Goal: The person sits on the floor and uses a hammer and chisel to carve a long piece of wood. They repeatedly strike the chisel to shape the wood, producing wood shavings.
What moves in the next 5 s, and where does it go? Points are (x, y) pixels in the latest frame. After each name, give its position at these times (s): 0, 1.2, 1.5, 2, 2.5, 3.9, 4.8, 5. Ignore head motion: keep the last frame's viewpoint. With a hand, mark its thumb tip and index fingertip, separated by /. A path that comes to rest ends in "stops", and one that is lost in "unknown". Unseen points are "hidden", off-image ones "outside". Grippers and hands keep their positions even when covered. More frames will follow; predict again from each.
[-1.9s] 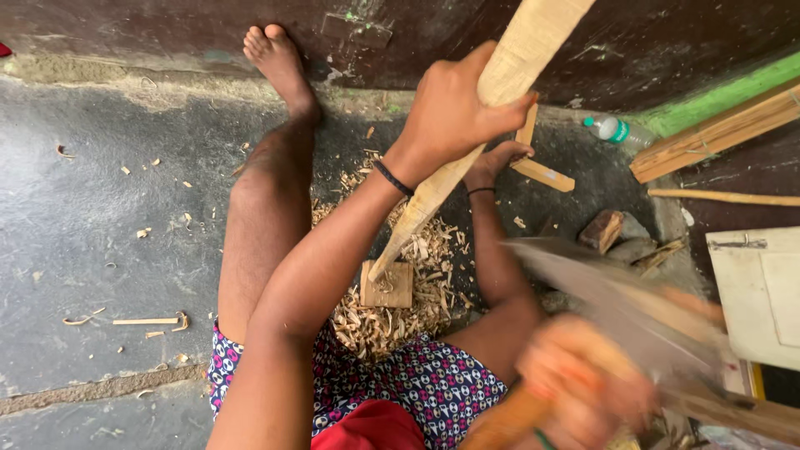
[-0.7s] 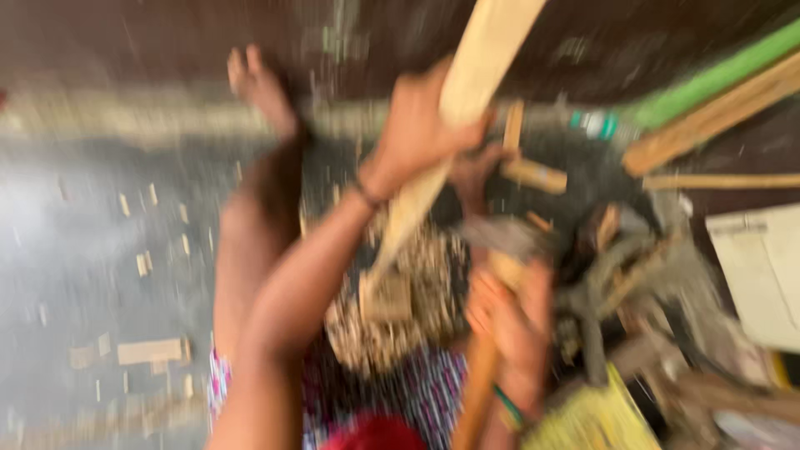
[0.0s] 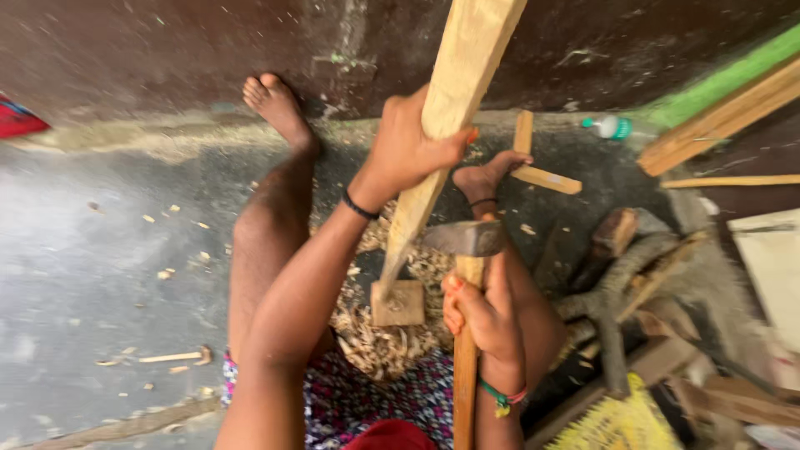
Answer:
long tapered pale wooden piece: (444, 125) (472, 144) (470, 133) (473, 128) (457, 105) (430, 96) (443, 106) (448, 101)
adze hammer with wooden handle: (468, 290) (667, 409) (429, 315) (680, 403) (475, 295) (447, 261) (456, 269) (568, 292)
left hand: (469, 135)/(458, 103) (499, 154)/(492, 109) (501, 160)/(496, 96) (499, 145)/(494, 97) (476, 148)/(468, 110) (461, 108)/(453, 73) (466, 128)/(458, 100) (468, 117)/(462, 90)
right hand: (457, 278)/(481, 228) (568, 340)/(585, 312) (420, 301)/(435, 273) (529, 236)/(509, 211) (455, 263)/(469, 243) (437, 251)/(459, 213) (443, 269)/(458, 242) (555, 290)/(542, 273)

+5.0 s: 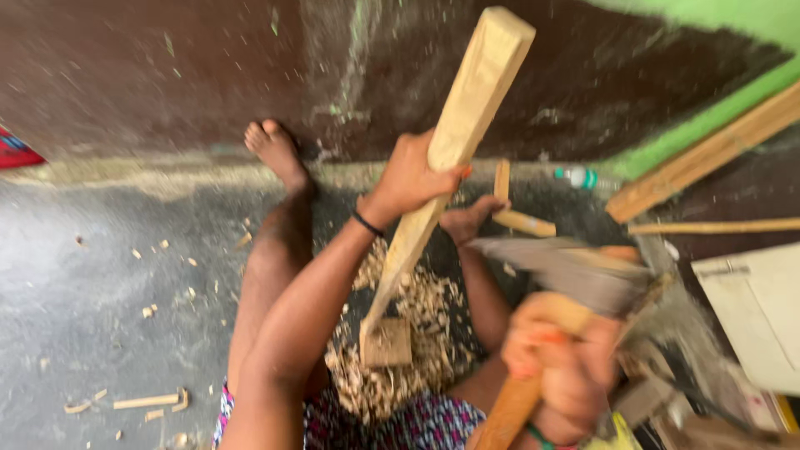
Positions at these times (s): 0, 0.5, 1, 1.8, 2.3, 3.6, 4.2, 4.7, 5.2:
long tapered pale wooden piece: (445, 157) (442, 183) (442, 159) (432, 152) (431, 152) (438, 163) (453, 174) (428, 150) (418, 200)
adze hammer with wooden handle: (556, 325) (441, 330) (597, 372) (598, 350) (492, 312) (442, 306) (445, 328) (478, 316) (449, 402)
left hand: (463, 171)/(456, 149) (462, 178)/(456, 155) (461, 171)/(452, 153) (450, 160)/(443, 150) (450, 156)/(446, 139) (458, 164)/(457, 128) (469, 181)/(463, 151) (449, 155)/(442, 140) (432, 137)/(427, 146)
right hand: (544, 322)/(532, 309) (426, 321)/(458, 278) (550, 353)/(568, 311) (575, 359)/(563, 339) (478, 303)/(486, 277) (430, 299)/(454, 249) (452, 313)/(456, 301) (465, 311)/(479, 284) (441, 396)/(463, 368)

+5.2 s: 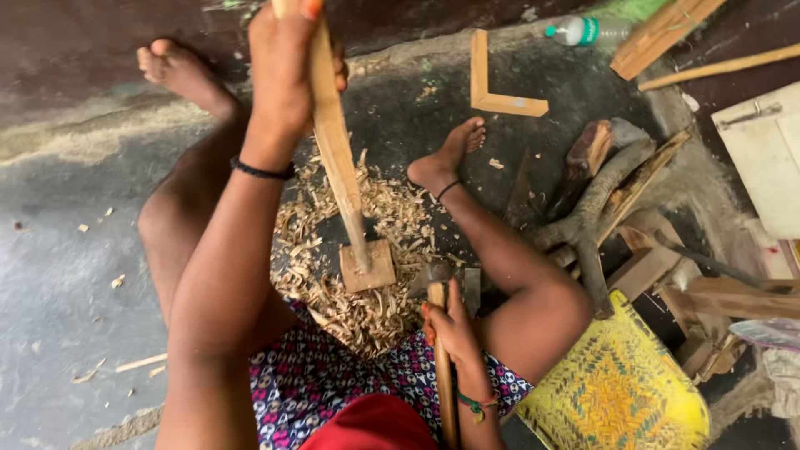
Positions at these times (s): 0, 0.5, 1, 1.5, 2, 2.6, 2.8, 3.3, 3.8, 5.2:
long tapered pale wooden piece: (325, 106) (380, 55) (416, 73) (497, 89) (454, 71) (451, 69) (457, 74) (447, 81) (451, 68) (449, 72)
adze hammer with wooden handle: (438, 312) (431, 300) (446, 300) (489, 242) (492, 259) (453, 231) (554, 260) (452, 237) (540, 260) (614, 284)
left hand: (309, 8)/(321, 25) (387, 53)/(391, 44) (437, 60)/(439, 37) (514, 104)/(510, 52) (472, 72)/(471, 37) (467, 73)/(471, 26) (483, 74)/(481, 20) (467, 80)/(463, 33) stops
right hand: (428, 309)/(451, 277) (420, 297)/(442, 266) (433, 289)/(458, 258) (488, 232)/(524, 178) (483, 260)/(531, 199) (443, 220)/(464, 187) (518, 237)/(549, 193) (444, 226)/(464, 183) (500, 248)/(500, 232) (599, 291)/(576, 280)

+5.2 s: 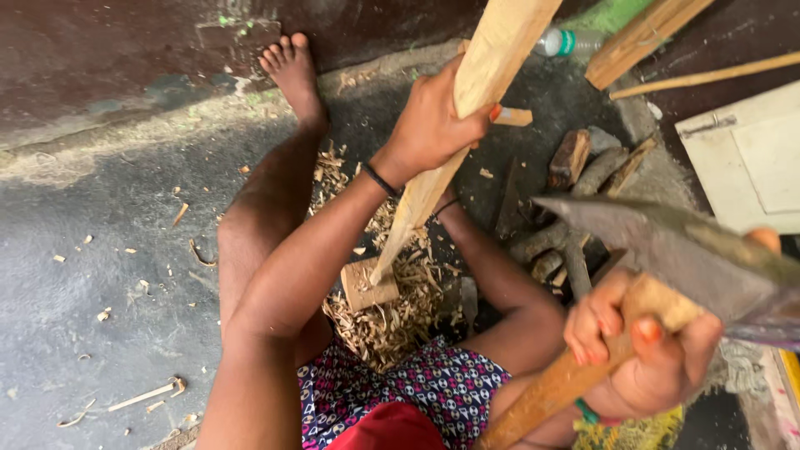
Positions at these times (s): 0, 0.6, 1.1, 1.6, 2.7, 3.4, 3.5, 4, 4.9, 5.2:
long tapered pale wooden piece: (472, 106) (473, 110) (459, 98) (475, 108) (458, 98) (478, 104) (461, 106) (471, 104) (479, 100) (478, 101)
adze hammer with wooden handle: (648, 315) (521, 278) (441, 262) (700, 374) (451, 266) (471, 273) (444, 273) (623, 314) (501, 284) (436, 284)
right hand: (636, 323)/(609, 310) (494, 272)/(512, 231) (433, 255)/(445, 223) (620, 312)/(639, 260) (443, 257)/(452, 226) (468, 274)/(473, 240) (433, 262)/(455, 214) (601, 309)/(596, 272) (493, 276)/(490, 259) (425, 279)/(439, 246)

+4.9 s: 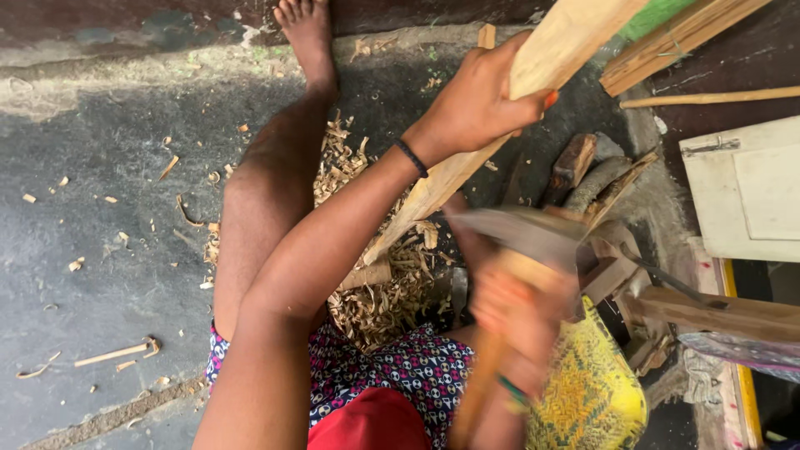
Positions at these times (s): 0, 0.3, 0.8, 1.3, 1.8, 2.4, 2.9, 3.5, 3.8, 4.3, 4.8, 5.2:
long tapered pale wooden piece: (525, 90) (523, 91) (522, 85) (528, 86) (527, 89) (547, 100) (544, 104) (539, 97) (544, 93) (525, 78) (517, 85) (539, 95)
adze hammer with wooden handle: (515, 283) (445, 275) (543, 296) (556, 272) (463, 255) (499, 266) (637, 288) (534, 266) (575, 303) (523, 260) (462, 254) (602, 278)
left hand: (546, 101)/(550, 37) (542, 103)/(545, 54) (547, 90)/(548, 32) (546, 95)/(536, 48) (556, 92)/(526, 46) (572, 109)/(549, 49) (572, 109)/(545, 65) (571, 108)/(553, 63) (573, 104)/(550, 58) (558, 83)/(524, 35) (545, 93)/(514, 48) (560, 99)/(534, 51)
right hand: (509, 273)/(506, 256) (434, 269)/(451, 237) (508, 268)/(504, 286) (554, 272)/(562, 258) (454, 242)/(477, 201) (479, 244)/(481, 257) (655, 282)/(614, 282) (524, 253)/(546, 239) (565, 288)/(567, 258) (512, 243)/(524, 225) (457, 239)/(477, 201) (623, 269)/(598, 260)

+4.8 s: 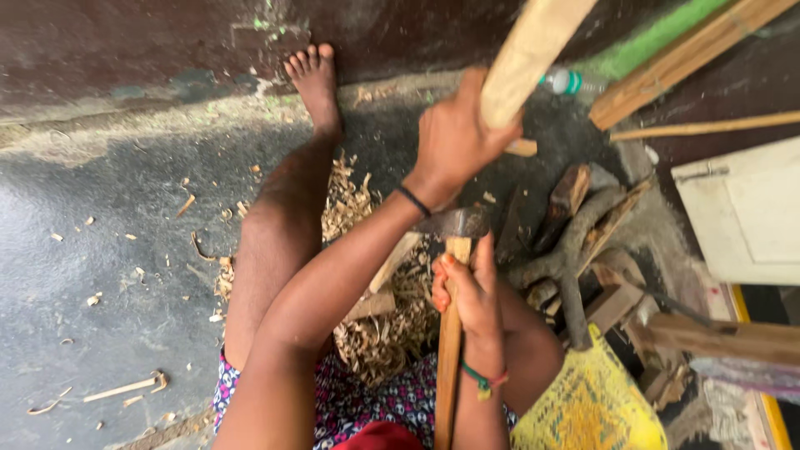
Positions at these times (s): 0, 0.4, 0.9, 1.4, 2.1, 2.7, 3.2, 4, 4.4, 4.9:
long tapered pale wooden piece: (498, 110) (518, 118) (508, 123) (513, 119) (517, 114) (500, 105) (487, 96) (488, 98) (497, 102) (494, 105)
adze hammer with wooden handle: (456, 267) (585, 283) (476, 271) (454, 268) (499, 272) (589, 270) (452, 251) (475, 246) (476, 266) (565, 266)
left hand: (524, 117)/(493, 78) (537, 121)/(510, 80) (533, 125)/(502, 86) (525, 119)/(495, 76) (535, 121)/(510, 74) (518, 110)/(490, 66) (507, 103)/(474, 62) (508, 103)/(478, 61) (514, 105)/(484, 62) (513, 109)/(484, 64)
right hand: (451, 253)/(469, 217) (603, 274)/(581, 267) (468, 262)/(481, 238) (444, 263)/(456, 238) (490, 256)/(497, 242) (577, 260)/(541, 263) (442, 244)/(454, 217) (466, 236)/(489, 202) (466, 246)/(469, 236) (569, 268)/(586, 243)

